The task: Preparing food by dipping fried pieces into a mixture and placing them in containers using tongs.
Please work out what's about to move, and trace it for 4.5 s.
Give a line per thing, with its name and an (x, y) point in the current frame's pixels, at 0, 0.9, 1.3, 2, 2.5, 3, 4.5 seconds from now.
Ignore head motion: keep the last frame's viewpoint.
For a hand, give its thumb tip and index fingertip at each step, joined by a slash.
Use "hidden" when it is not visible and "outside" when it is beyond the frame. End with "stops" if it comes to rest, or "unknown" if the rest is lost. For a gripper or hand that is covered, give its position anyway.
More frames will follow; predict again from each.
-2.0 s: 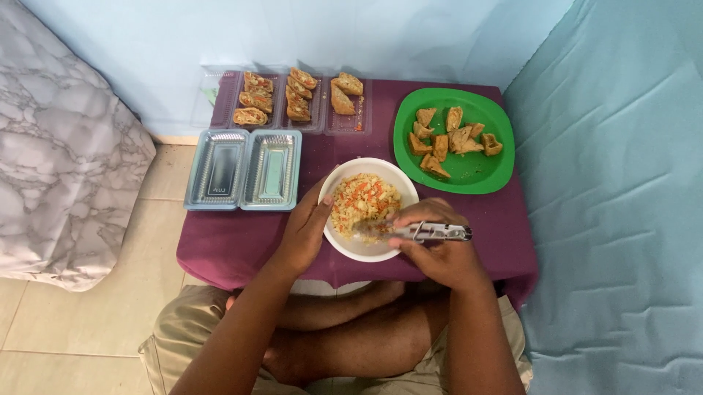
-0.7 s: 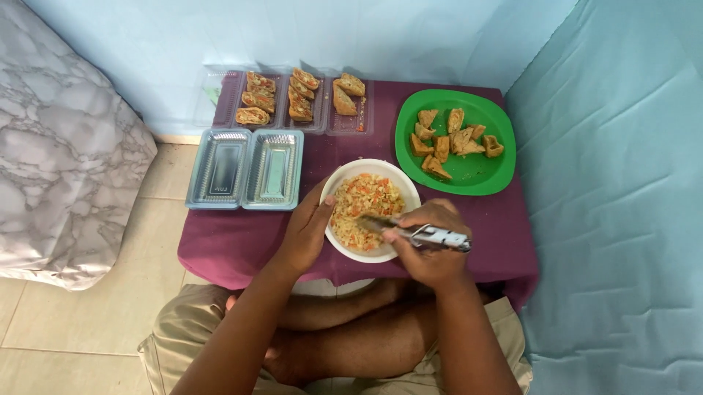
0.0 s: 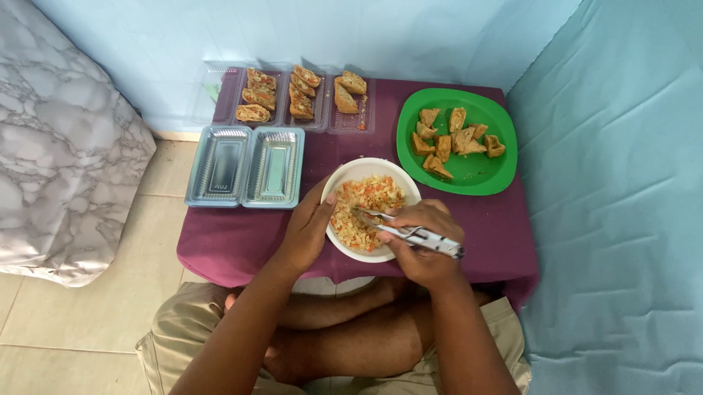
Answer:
metal tongs: (410, 233) (435, 237) (410, 225) (416, 200) stops
left hand: (328, 198)/(344, 172) (330, 197)/(345, 173) (330, 197)/(345, 173) (325, 195)/(330, 166) (338, 225)/(329, 174) (239, 174)/(290, 111) (347, 222)/(323, 169)
right hand: (376, 233)/(393, 226) (408, 223)/(422, 225) (387, 218)/(397, 213) (394, 210)/(429, 186) (452, 182)/(480, 169) (410, 290)/(401, 192) (382, 230)/(392, 188)

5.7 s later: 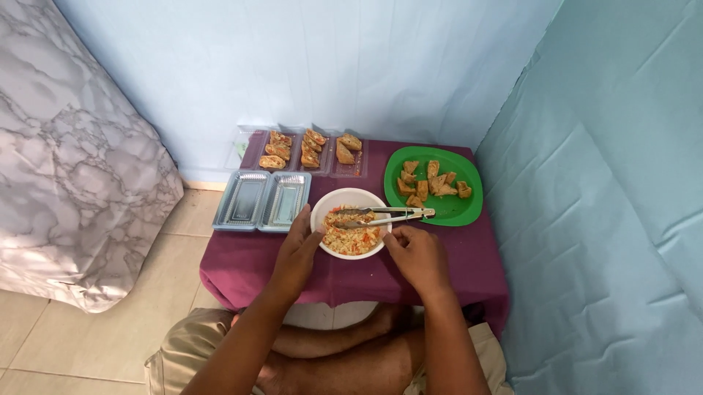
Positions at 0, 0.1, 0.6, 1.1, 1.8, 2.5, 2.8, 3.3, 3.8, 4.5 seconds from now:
left hand: (319, 228)/(304, 206) (323, 232)/(303, 203) (346, 241)/(320, 195) (352, 241)/(335, 199) (349, 239)/(334, 202) (350, 227)/(357, 225) (350, 223)/(359, 221) (372, 219)/(378, 194) (434, 180)/(441, 175) (429, 184)/(441, 173)
right hand: (391, 237)/(390, 244) (398, 237)/(399, 240) (354, 239)/(357, 224) (361, 236)/(359, 213) (354, 236)/(367, 209) (348, 246)/(344, 213) (357, 243)/(359, 213) (440, 217)/(444, 201) (461, 188)/(466, 174) (446, 202)/(447, 176)

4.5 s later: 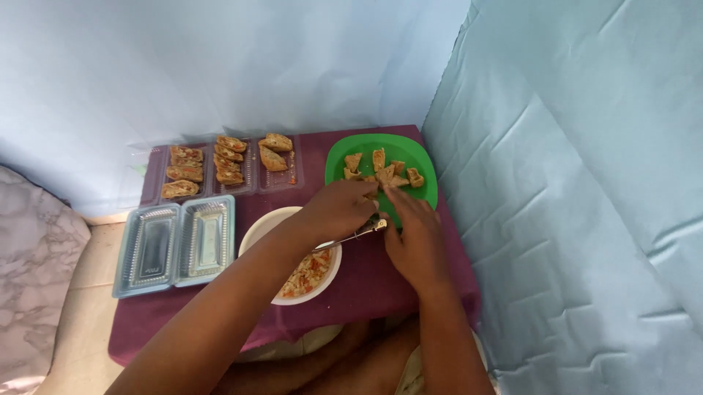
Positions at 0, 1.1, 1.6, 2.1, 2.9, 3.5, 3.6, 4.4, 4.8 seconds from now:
left hand: (367, 195)/(381, 176) (323, 267)/(327, 232) (312, 265)/(325, 229) (329, 250)/(337, 220) (380, 195)/(389, 187) (356, 190)/(362, 183) (353, 189)/(356, 186) (356, 193)/(361, 183) (360, 190)/(363, 182)
right hand: (388, 217)/(384, 185) (351, 258)/(339, 233) (345, 248)/(331, 222) (368, 220)/(358, 196) (402, 201)/(398, 175) (407, 207)/(406, 185) (406, 207)/(404, 189) (386, 210)/(377, 190) (391, 201)/(384, 184)

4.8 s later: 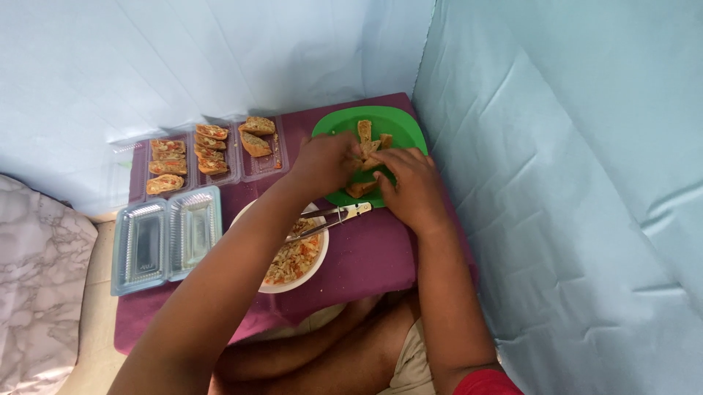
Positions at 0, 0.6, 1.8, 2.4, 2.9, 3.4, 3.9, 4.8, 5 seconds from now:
hollow fried tofu pocket: hidden hidden hidden hidden hidden hidden hidden (342, 141) (360, 147)
fried tofu piece: hidden hidden hidden hidden (363, 146) (367, 164) (386, 147) (378, 153) (378, 153)
fried tofu piece: hidden (361, 167) (344, 160) hidden hidden hidden hidden hidden hidden
left hand: (350, 163)/(353, 154) (350, 173)/(355, 154) (342, 174)/(345, 155) (362, 158)/(357, 150) (366, 163)/(368, 136) (361, 173)/(369, 150) (356, 162)/(362, 121) (327, 147)/(325, 142) (341, 155)/(348, 145)
right hand: (380, 172)/(371, 154) (367, 180)/(371, 161) (381, 179)/(384, 170) (383, 178)/(379, 160) (374, 172)/(383, 146) (369, 176)/(376, 152) (388, 162)/(391, 140) (380, 160)/(386, 140) (381, 155)/(386, 134)

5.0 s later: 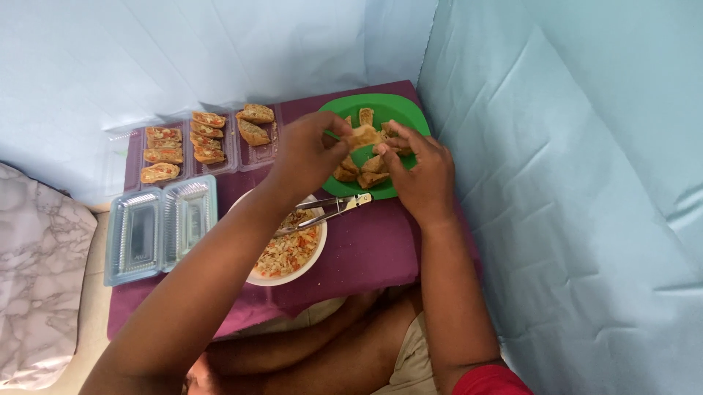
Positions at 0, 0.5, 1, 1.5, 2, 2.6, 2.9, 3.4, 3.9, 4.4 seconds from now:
metal tongs: (317, 213) (317, 213) (317, 213) (317, 213) (317, 213) (297, 229) (281, 242) (277, 247) (275, 239) (326, 209)
hollow fried tofu pocket: (362, 136) (375, 147) (377, 145) (371, 153) (322, 190) (233, 263) (227, 268) (225, 269) (236, 263) (225, 228)
left hand: (342, 144)/(350, 133) (356, 144)/(365, 134) (356, 148)/(364, 134) (367, 167)/(366, 139) (321, 205)/(309, 174) (241, 275)/(209, 256) (241, 280)/(214, 264) (235, 281)/(209, 269) (242, 276)/(217, 261) (227, 239)/(205, 229)
right hand: (383, 145)/(389, 123) (376, 152)/(378, 134) (376, 153)/(380, 126) (370, 164)/(379, 139) (331, 207)/(332, 170) (308, 250)/(298, 220) (279, 264)/(264, 245) (267, 269)/(262, 244) (273, 261)/(260, 235) (309, 230)/(324, 204)

